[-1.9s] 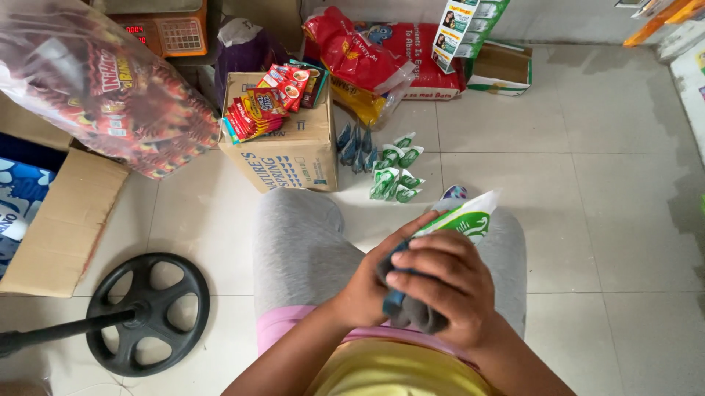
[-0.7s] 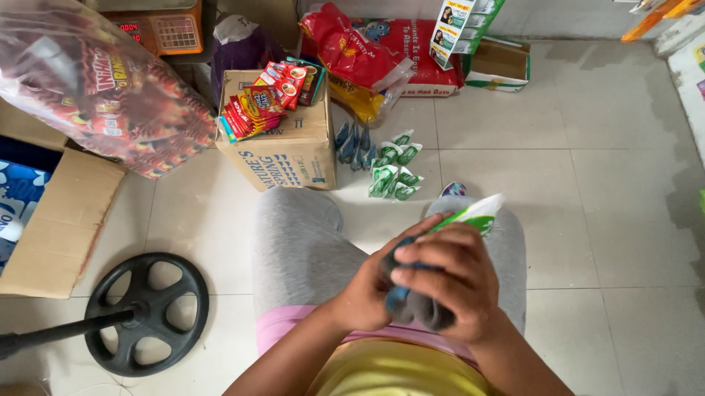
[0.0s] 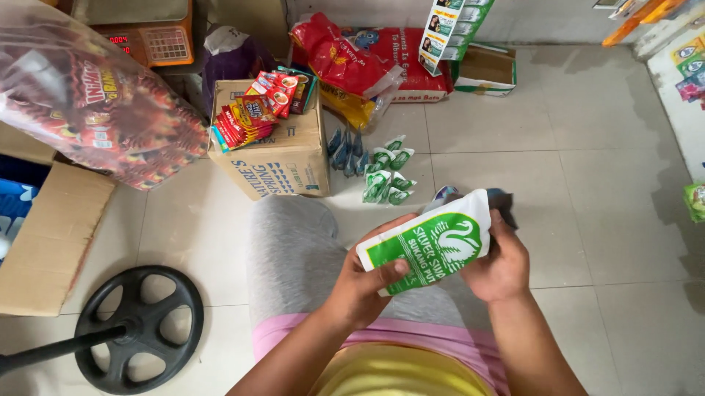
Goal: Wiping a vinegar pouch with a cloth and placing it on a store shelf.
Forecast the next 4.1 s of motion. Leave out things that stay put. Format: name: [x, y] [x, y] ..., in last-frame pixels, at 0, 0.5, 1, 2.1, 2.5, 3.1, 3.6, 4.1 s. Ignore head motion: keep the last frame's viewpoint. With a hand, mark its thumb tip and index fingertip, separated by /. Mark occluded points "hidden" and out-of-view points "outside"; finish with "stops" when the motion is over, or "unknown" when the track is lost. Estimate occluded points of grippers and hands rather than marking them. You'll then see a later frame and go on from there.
green and white vinegar pouch: [425, 246] [442, 231] [414, 244] [408, 218] [402, 210] [396, 210] [411, 218] [413, 228]
blue and grey cloth: [499, 207] [491, 222] [497, 242] [421, 290] [415, 273] [502, 249] [427, 289] [430, 285]
left hand: [405, 266]/[414, 220] [414, 247]/[381, 193] [396, 240]/[419, 222] [385, 227]/[418, 220] [383, 220]/[400, 210] [383, 214]/[392, 193] [385, 222]/[403, 210] [385, 230]/[403, 223]
right hand: [496, 215]/[484, 194] [465, 224]/[465, 207] [535, 228]/[506, 202] [396, 319]/[429, 263] [386, 296]/[416, 252] [473, 262]/[506, 229] [410, 293]/[419, 266] [416, 281]/[439, 258]

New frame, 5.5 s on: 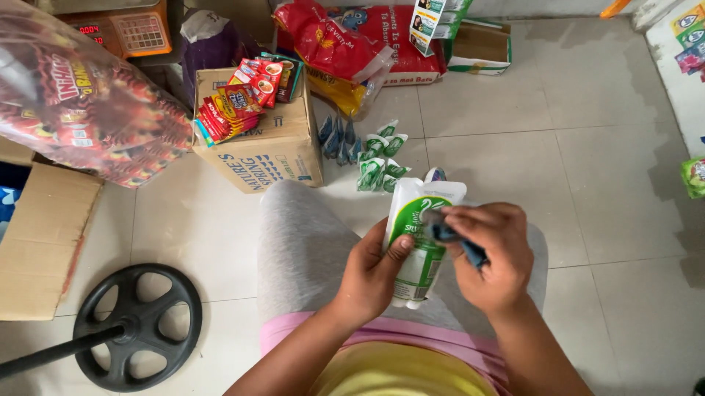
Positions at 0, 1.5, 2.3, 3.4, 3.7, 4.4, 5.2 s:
green and white vinegar pouch: [419, 244] [425, 258] [420, 278] [428, 269] [423, 280] [428, 254] [423, 258]
blue and grey cloth: [452, 234] [453, 229] [428, 231] [449, 224] [431, 241] [516, 192] [461, 228]
left hand: [407, 239]/[415, 220] [436, 273]/[433, 254] [433, 290]/[424, 280] [438, 297]/[442, 273] [428, 294]/[428, 276] [427, 275]/[433, 248] [434, 278]/[432, 256]
right hand: [441, 235]/[454, 221] [442, 232]/[456, 222] [402, 249]/[431, 213] [426, 227]/[438, 198] [414, 244]/[422, 217] [504, 194]/[504, 171] [436, 236]/[458, 202]

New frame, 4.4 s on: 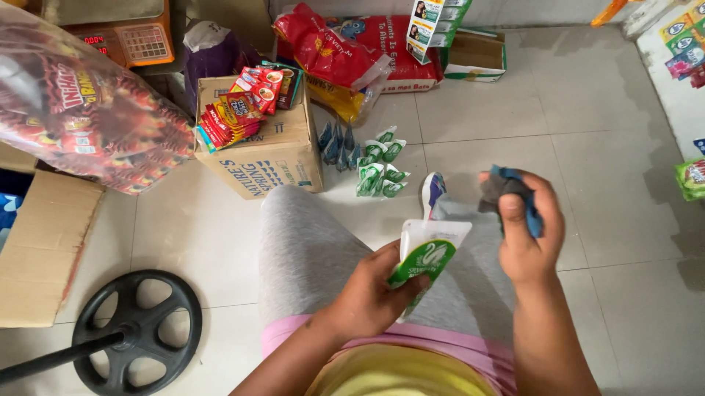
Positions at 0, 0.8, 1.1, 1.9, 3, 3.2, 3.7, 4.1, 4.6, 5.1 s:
green and white vinegar pouch: [425, 260] [420, 264] [415, 279] [419, 254] [412, 280] [416, 252] [424, 254] [407, 245] [386, 221] [413, 257]
blue and grey cloth: [509, 198] [457, 233] [436, 262] [461, 231] [425, 259] [457, 226] [460, 224] [499, 199] [415, 273] [457, 221]
left hand: [425, 280]/[430, 254] [431, 283]/[429, 261] [429, 287]/[436, 270] [428, 274]/[430, 233] [427, 283]/[436, 264] [425, 273]/[430, 239] [431, 273]/[433, 234] [415, 258]/[410, 231] [361, 211]/[379, 201] [404, 239]/[420, 230]
right hand: [497, 199]/[497, 177] [433, 241]/[453, 208] [409, 265]/[425, 231] [439, 226]/[460, 205] [404, 259]/[419, 237] [438, 226]/[456, 204] [442, 225]/[456, 202] [484, 206]/[501, 185] [389, 274]/[403, 242] [431, 216]/[455, 198]

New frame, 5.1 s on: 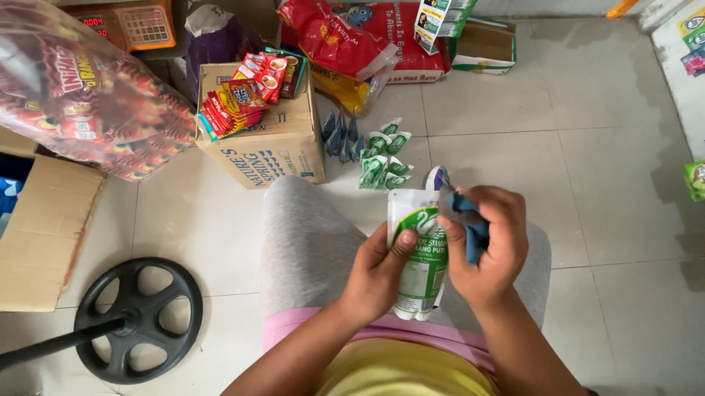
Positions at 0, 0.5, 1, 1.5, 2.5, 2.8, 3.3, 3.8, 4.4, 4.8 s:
green and white vinegar pouch: [419, 253] [422, 261] [405, 230] [391, 224] [429, 264] [406, 226] [432, 266] [429, 268] [420, 259] [403, 229]
blue and grey cloth: [466, 220] [452, 224] [415, 278] [411, 293] [466, 225] [413, 288] [466, 232] [470, 236] [451, 250] [411, 308]
left hand: [409, 235]/[426, 226] [416, 241]/[430, 232] [386, 218]/[403, 210] [368, 209]/[387, 201] [422, 247]/[436, 234] [387, 214]/[403, 205] [424, 247]/[438, 231] [418, 247]/[436, 236] [402, 234]/[422, 222] [380, 210]/[400, 201]
right hand: [439, 213]/[464, 196] [442, 216]/[452, 198] [407, 276]/[404, 255] [397, 295]/[398, 271] [450, 219]/[466, 199] [397, 292]/[401, 266] [446, 228]/[467, 206] [451, 228]/[471, 211] [430, 244]/[444, 224] [390, 307]/[398, 280]

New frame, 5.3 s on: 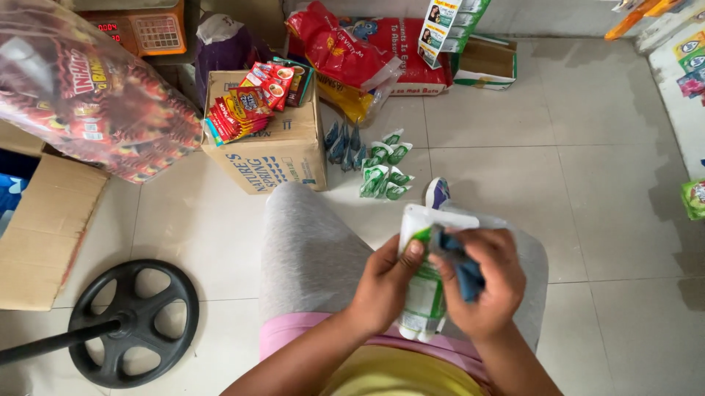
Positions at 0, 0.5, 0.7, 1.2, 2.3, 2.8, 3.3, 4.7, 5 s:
green and white vinegar pouch: [425, 275] [419, 262] [409, 238] [401, 235] [403, 231] [404, 234] [424, 262] [422, 291] [421, 287]
blue and grey cloth: [456, 260] [452, 252] [430, 283] [419, 302] [409, 293] [439, 265] [448, 248] [437, 261] [442, 254]
left hand: [416, 246]/[435, 242] [400, 231]/[426, 224] [384, 217]/[407, 215] [372, 210]/[397, 203] [372, 210]/[397, 200] [399, 227]/[405, 206] [417, 242]/[436, 226] [432, 299]/[442, 270] [427, 294]/[438, 263]
right hand: [434, 254]/[458, 239] [427, 253]/[445, 231] [411, 273]/[429, 251] [410, 305]/[397, 288] [401, 297]/[396, 278] [422, 271]/[426, 244] [423, 250]/[437, 224] [434, 265]/[434, 231] [435, 262]/[433, 235]

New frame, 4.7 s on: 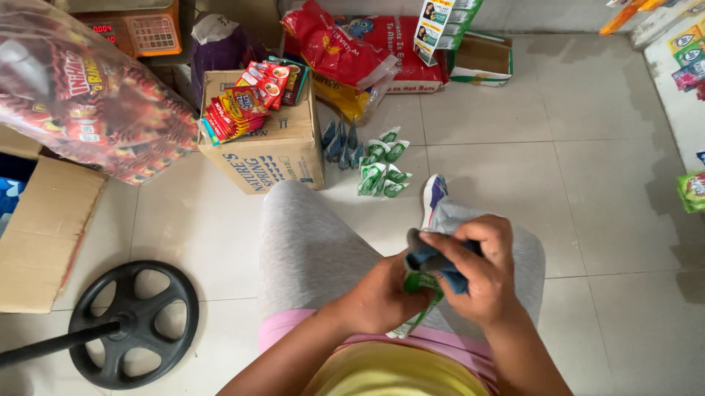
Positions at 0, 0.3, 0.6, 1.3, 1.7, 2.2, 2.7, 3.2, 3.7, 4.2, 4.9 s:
blue and grey cloth: [434, 260] [439, 253] [419, 264] [445, 255] [427, 268] [425, 278] [441, 261] [440, 258] [436, 252] [445, 251] [426, 265]
left hand: [429, 298]/[440, 269] [425, 293]/[435, 262] [428, 297]/[441, 277] [424, 295]/[421, 279] [429, 307]/[436, 289] [436, 313]/[446, 295] [435, 312]/[443, 293] [436, 306]/[440, 278] [429, 303]/[427, 281] [430, 300]/[418, 286] [427, 297]/[438, 283]
right hand: [431, 264]/[430, 230] [432, 261]/[429, 234] [409, 268]/[414, 237] [425, 265]/[437, 231] [406, 275]/[419, 240] [406, 281]/[422, 246] [427, 261]/[446, 230] [425, 258]/[440, 224] [422, 257]/[438, 223] [429, 256]/[441, 221] [411, 271]/[424, 236]

